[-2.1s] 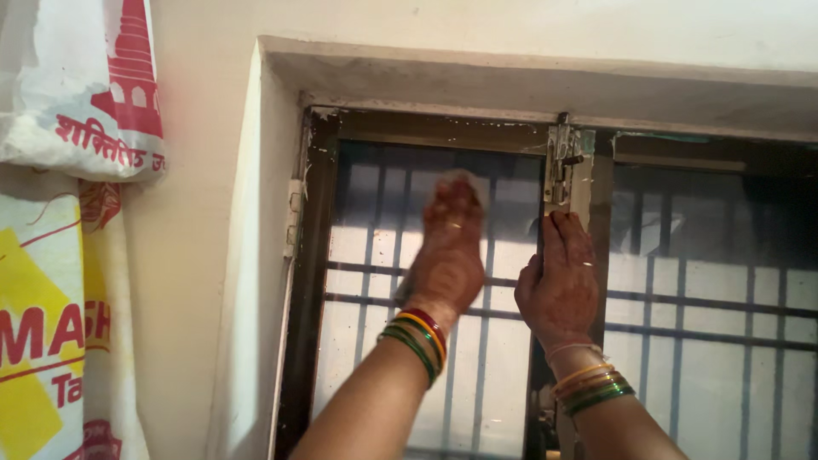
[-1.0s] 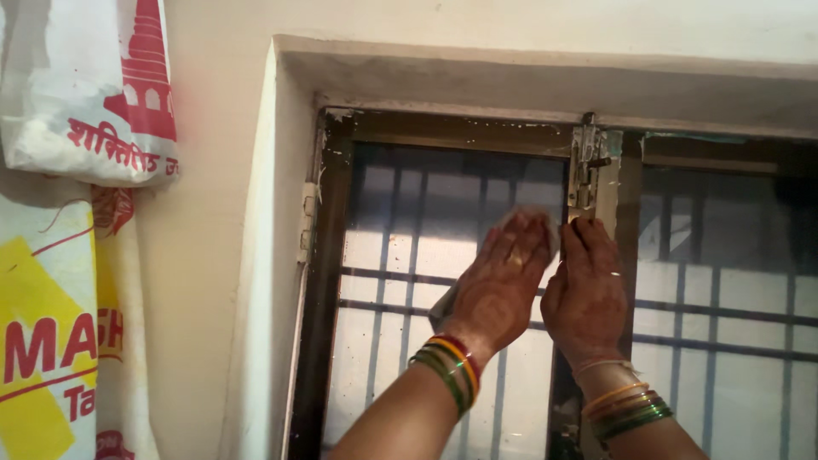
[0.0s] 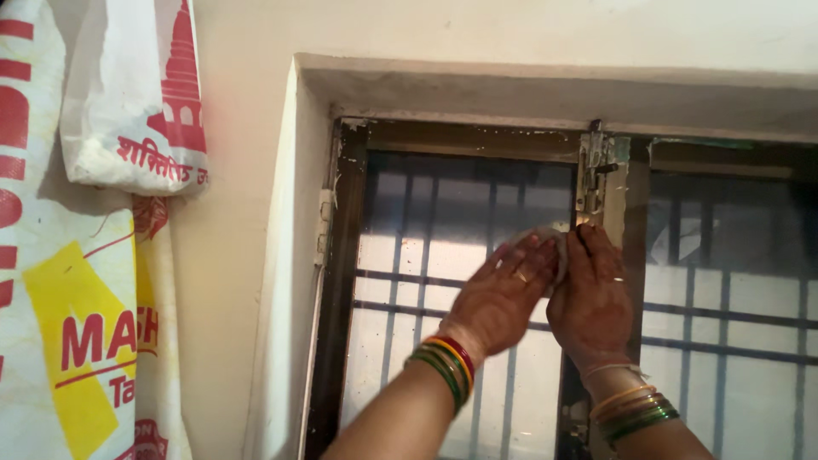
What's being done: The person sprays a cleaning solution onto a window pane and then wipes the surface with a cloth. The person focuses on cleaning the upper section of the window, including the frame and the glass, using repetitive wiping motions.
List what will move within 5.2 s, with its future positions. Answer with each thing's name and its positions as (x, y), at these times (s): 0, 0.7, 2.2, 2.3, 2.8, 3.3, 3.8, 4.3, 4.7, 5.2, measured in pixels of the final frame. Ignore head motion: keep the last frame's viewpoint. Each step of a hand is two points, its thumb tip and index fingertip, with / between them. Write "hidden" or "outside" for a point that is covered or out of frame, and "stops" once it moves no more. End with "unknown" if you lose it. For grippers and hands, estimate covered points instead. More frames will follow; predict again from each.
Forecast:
grey wiping cloth: (530, 256) (506, 244) (497, 154) (553, 166) (442, 215) (470, 201) (418, 249) (398, 233) (411, 170) (452, 203)
left hand: (522, 293)/(558, 251) (511, 279)/(530, 230) (501, 181)/(521, 124) (563, 191)/(571, 142) (434, 178)/(450, 129) (493, 197)/(501, 157) (417, 213)/(433, 164) (396, 199)/(420, 169) (328, 222)/(334, 171) (325, 211)/(331, 163)
right hand: (569, 268)/(571, 233) (572, 277)/(565, 242) (566, 276)/(564, 242) (569, 275)/(565, 241) (559, 278)/(554, 246) (553, 279)/(553, 241) (500, 249)/(501, 216) (395, 206)/(399, 166) (408, 157)/(394, 122) (448, 181)/(434, 135)

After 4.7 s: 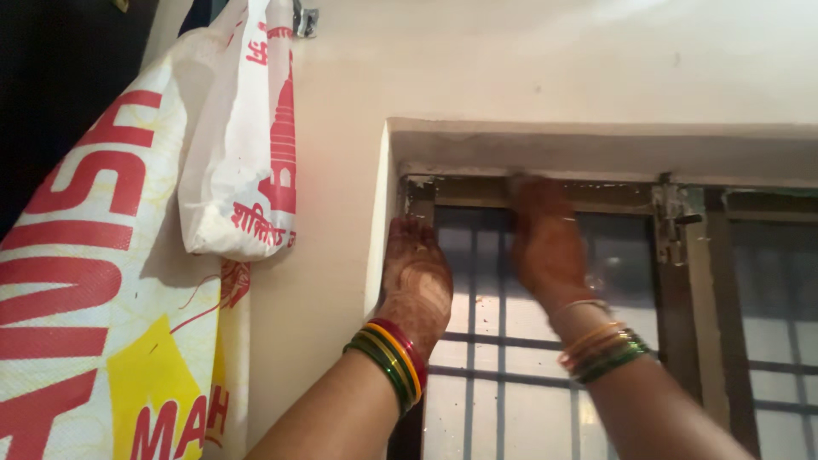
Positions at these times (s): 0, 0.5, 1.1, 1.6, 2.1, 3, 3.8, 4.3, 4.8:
grey wiping cloth: (530, 230) (572, 262) (631, 256) (600, 260) (589, 265) (590, 262) (624, 262) (589, 263) (593, 271)
left hand: (427, 282)/(428, 230) (425, 271)/(428, 223) (464, 296)/(472, 221) (481, 280)/(471, 220) (479, 291)/(471, 225) (483, 277)/(467, 221) (503, 262)/(503, 197) (495, 275)/(512, 199) (531, 283)/(526, 190)
right hand: (526, 217)/(510, 184) (564, 240)/(549, 195) (623, 216)/(594, 190) (566, 198)/(597, 193) (561, 200)/(599, 185) (558, 197)/(632, 169) (624, 244)/(606, 198) (575, 207)/(570, 194) (567, 197)/(570, 199)

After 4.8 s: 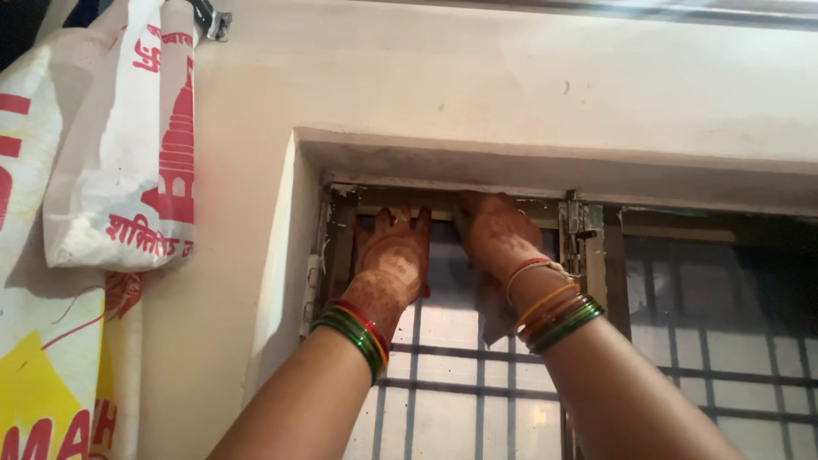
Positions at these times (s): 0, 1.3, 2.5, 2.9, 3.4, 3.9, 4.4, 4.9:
grey wiping cloth: (488, 284) (538, 321) (543, 320) (539, 321) (535, 315) (525, 322) (515, 310) (504, 319)
left hand: (425, 295)/(424, 204) (488, 289)/(475, 202) (491, 281)/(493, 208) (492, 285)/(493, 211) (492, 245)/(494, 217) (480, 245)/(484, 207) (467, 255)/(469, 213) (468, 258)/(465, 204)
right hand: (462, 212)/(470, 214) (515, 243)/(516, 216) (534, 273)/(518, 214) (527, 253)/(518, 218) (515, 248)/(510, 206) (504, 265)/(508, 222) (502, 291)/(488, 195) (494, 255)/(483, 207)

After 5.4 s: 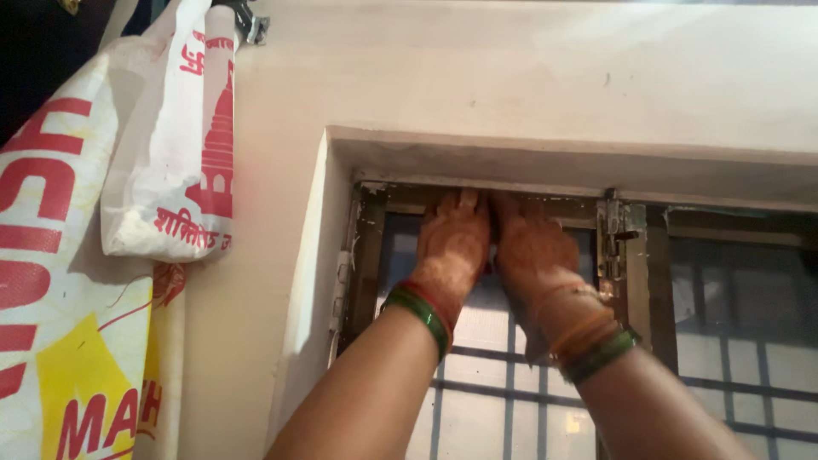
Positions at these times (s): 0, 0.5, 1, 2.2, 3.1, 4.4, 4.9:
grey wiping cloth: (521, 310) (515, 309) (511, 315) (516, 292) (526, 293) (598, 268) (604, 289)
left hand: (483, 257)/(481, 206) (473, 260)/(473, 212) (466, 258)/(469, 216) (465, 274)/(455, 208) (464, 294)/(456, 203) (534, 278)/(524, 213) (531, 260)/(529, 199)
right hand: (500, 244)/(494, 193) (501, 239)/(491, 196) (494, 233)/(482, 195) (506, 228)/(496, 203) (499, 217)/(499, 201) (596, 227)/(581, 201) (596, 236)/(592, 204)

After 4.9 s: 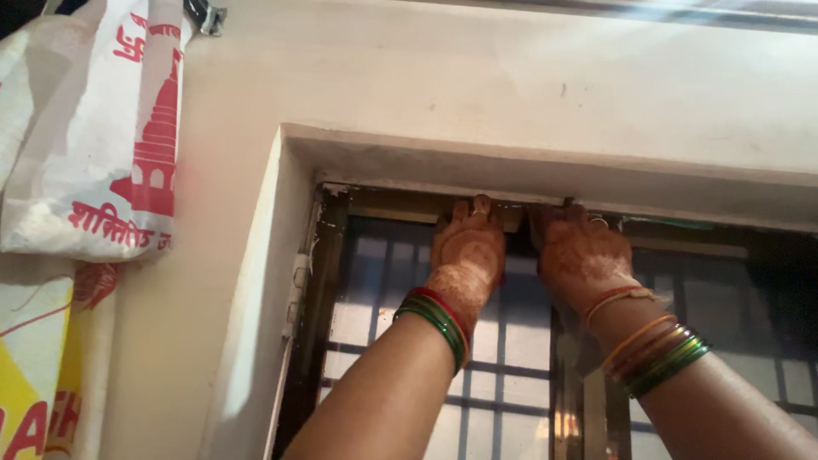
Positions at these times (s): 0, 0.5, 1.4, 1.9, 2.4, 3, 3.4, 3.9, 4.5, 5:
grey wiping cloth: (560, 300) (555, 330) (552, 324) (558, 334) (556, 325) (552, 337) (545, 334) (534, 330) (545, 327) (547, 325)
left hand: (492, 270)/(492, 208) (497, 292)/(500, 217) (497, 258)/(502, 218) (498, 252)/(503, 222) (502, 246)/(505, 218) (496, 249)/(499, 223) (488, 247)/(493, 218) (483, 244)/(485, 214) (476, 233)/(485, 208) (493, 250)/(499, 225)
right hand: (553, 248)/(551, 215) (534, 251)/(536, 238) (533, 248)/(527, 232) (533, 251)/(513, 212) (541, 256)/(538, 241) (535, 252)/(537, 242) (528, 253)/(511, 217) (513, 243)/(500, 211) (524, 252)/(527, 239) (533, 233)/(539, 234)

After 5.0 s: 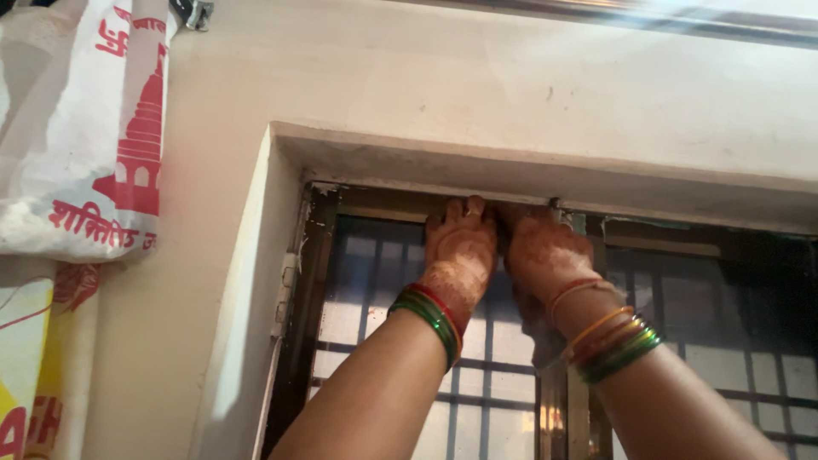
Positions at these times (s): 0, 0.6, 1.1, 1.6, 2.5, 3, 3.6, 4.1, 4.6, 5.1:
grey wiping cloth: (534, 319) (544, 324) (547, 320) (553, 331) (550, 324) (558, 327) stops
left hand: (482, 246)/(487, 222) (493, 244)/(499, 212) (499, 247)/(503, 216) (497, 248)/(502, 221) (499, 243)/(503, 215) (497, 244)/(505, 215) (501, 241)/(509, 213) (500, 242)/(508, 213) (502, 245)/(509, 217) (504, 242)/(514, 212)
right hand: (520, 230)/(525, 230) (526, 260)/(530, 235) (527, 244)/(521, 218) (529, 253)/(527, 231) (533, 247)/(530, 229) (541, 254)/(522, 217) (539, 252)/(523, 214) (540, 254)/(527, 220) (536, 248)/(528, 221) (543, 253)/(532, 214)

